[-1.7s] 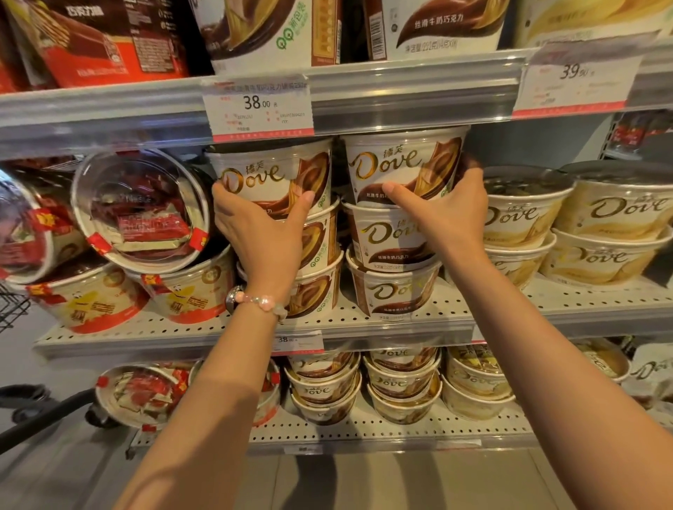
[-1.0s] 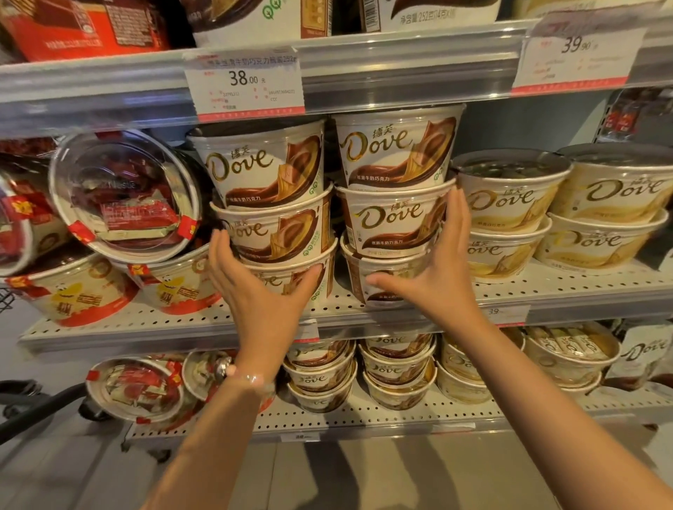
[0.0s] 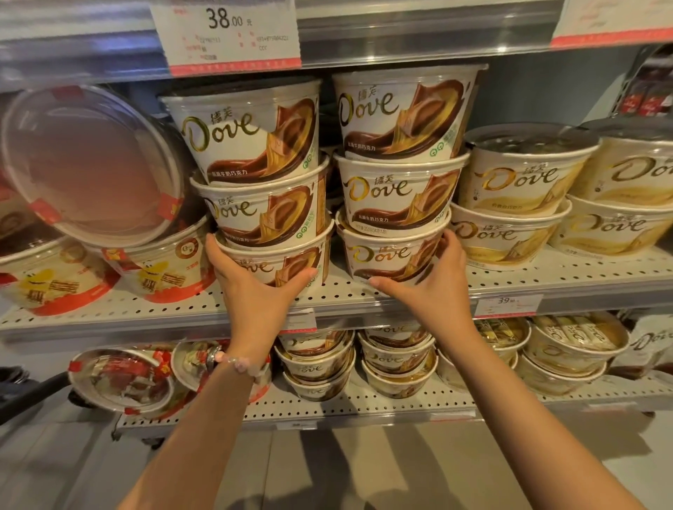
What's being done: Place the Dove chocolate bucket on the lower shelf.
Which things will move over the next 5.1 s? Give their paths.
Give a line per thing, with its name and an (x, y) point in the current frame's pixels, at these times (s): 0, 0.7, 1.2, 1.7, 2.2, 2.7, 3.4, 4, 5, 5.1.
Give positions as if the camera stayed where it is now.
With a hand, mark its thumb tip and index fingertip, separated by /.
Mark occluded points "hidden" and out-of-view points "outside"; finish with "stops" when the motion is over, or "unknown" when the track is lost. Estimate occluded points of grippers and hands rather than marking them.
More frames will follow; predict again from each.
white and brown Dove chocolate tub: (406, 114) (410, 117) (412, 116) (410, 115) (408, 119) (400, 120) (401, 119) (399, 117) (424, 129) (424, 129)
white and brown Dove chocolate tub: (392, 251) (393, 255) (394, 256) (388, 258) (400, 260) (395, 260) (398, 255) (399, 253) (430, 253) (430, 253)
left hand: (314, 269)/(210, 226) (314, 268)/(212, 226) (313, 269)/(212, 226) (358, 294)/(302, 252) (415, 274)/(356, 220) (420, 273)/(350, 208) (419, 272)/(348, 208) (420, 271)/(348, 206) (279, 234)/(207, 199) (274, 227)/(207, 192)
right hand: (368, 278)/(439, 222) (359, 269)/(443, 225) (373, 266)/(433, 220) (393, 196)/(487, 133) (391, 190)/(457, 143) (399, 194)/(442, 141) (394, 140)/(446, 137) (404, 139)/(441, 106) (221, 162)/(320, 119) (217, 158)/(314, 119)

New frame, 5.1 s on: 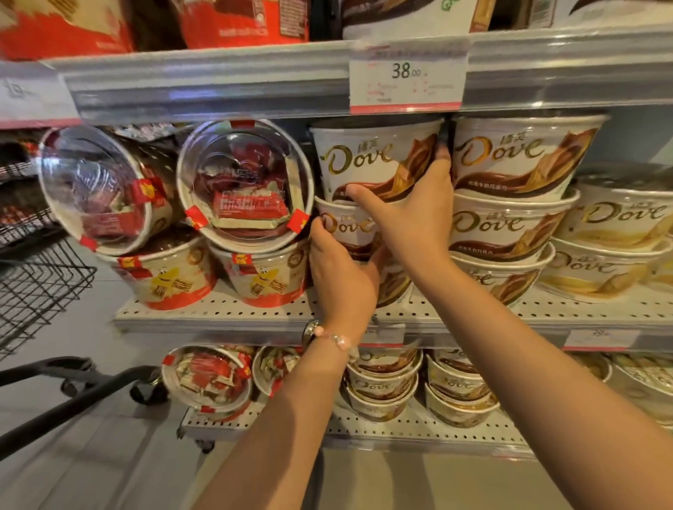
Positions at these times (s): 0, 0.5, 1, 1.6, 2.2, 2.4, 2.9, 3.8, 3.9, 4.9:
white and brown Dove chocolate tub: (355, 226) (351, 229) (375, 228) stops
cream and red Nestle wafer tub: (246, 185) (246, 185) (246, 185) (238, 188) (237, 178) (235, 174) (235, 196) (249, 198) (249, 197) (254, 195)
cream and red Nestle wafer tub: (108, 189) (108, 189) (108, 189) (123, 195) (127, 183) (147, 179) (139, 194) (135, 200) stops
left hand: (379, 245)/(322, 210) (373, 251)/(316, 209) (202, 229)/(177, 231) (134, 237)/(36, 211) (131, 203)/(64, 168) (134, 196)/(93, 161) (96, 171)/(83, 165) (157, 229)/(76, 189) (156, 232)/(80, 191) (168, 236)/(91, 191)
right hand: (350, 182)/(432, 151) (349, 186)/(440, 149) (309, 210)/(324, 177) (272, 228)/(318, 186) (265, 203)/(298, 169) (270, 172)/(292, 143) (274, 151)/(272, 172) (216, 240)/(293, 193) (217, 237)/(292, 192) (225, 240)/(296, 191)

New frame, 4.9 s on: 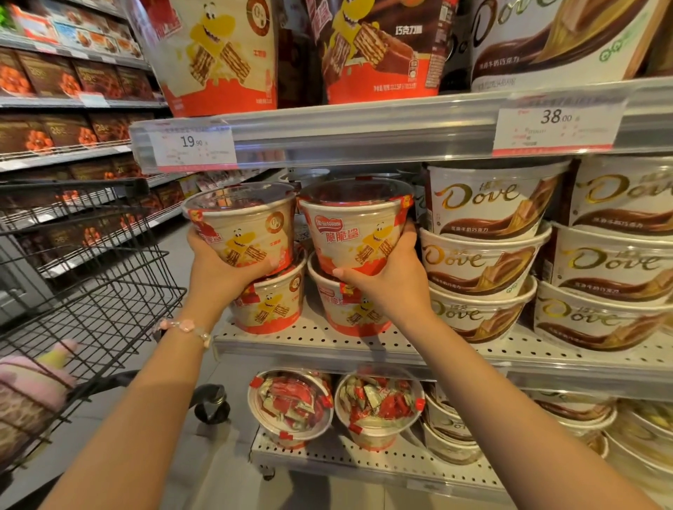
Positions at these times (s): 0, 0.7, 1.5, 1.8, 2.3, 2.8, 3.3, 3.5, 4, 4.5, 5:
cream and red Nestle wafer tub: (291, 403) (291, 403) (291, 403) (291, 403) (287, 394) (285, 403) (292, 403) (291, 394) (290, 391) (281, 385) (277, 381)
cream and red Nestle wafer tub: (380, 401) (380, 401) (380, 401) (380, 401) (378, 393) (375, 397) (376, 385) (372, 388) (377, 385) (376, 379) (371, 380)
left hand: (275, 263)/(209, 220) (265, 263)/(205, 220) (265, 264)/(184, 227) (262, 340)/(225, 320) (285, 421)/(242, 404) (284, 429)/(270, 423) (281, 399)/(271, 403) (277, 387)/(266, 401) (308, 427)/(262, 397) (308, 409)/(263, 380) (305, 415)/(274, 385)
right hand: (334, 268)/(397, 222) (343, 257)/(393, 227) (352, 271)/(406, 222) (392, 359)/(392, 343) (394, 424)/(399, 435) (400, 412)/(409, 430) (401, 380)/(397, 395) (400, 373)/(398, 384) (381, 425)/(394, 392) (364, 412)/(393, 383) (356, 418)/(389, 384)

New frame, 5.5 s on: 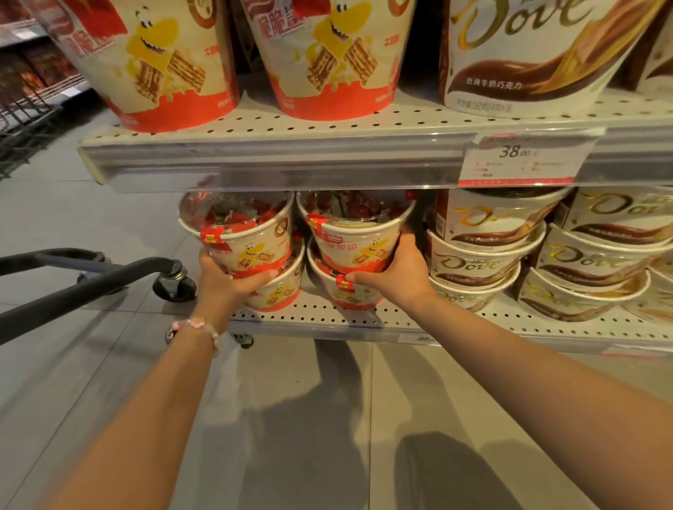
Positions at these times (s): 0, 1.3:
left hand: (277, 270)/(240, 235) (266, 248)/(213, 236)
right hand: (344, 274)/(384, 234) (361, 239)/(390, 220)

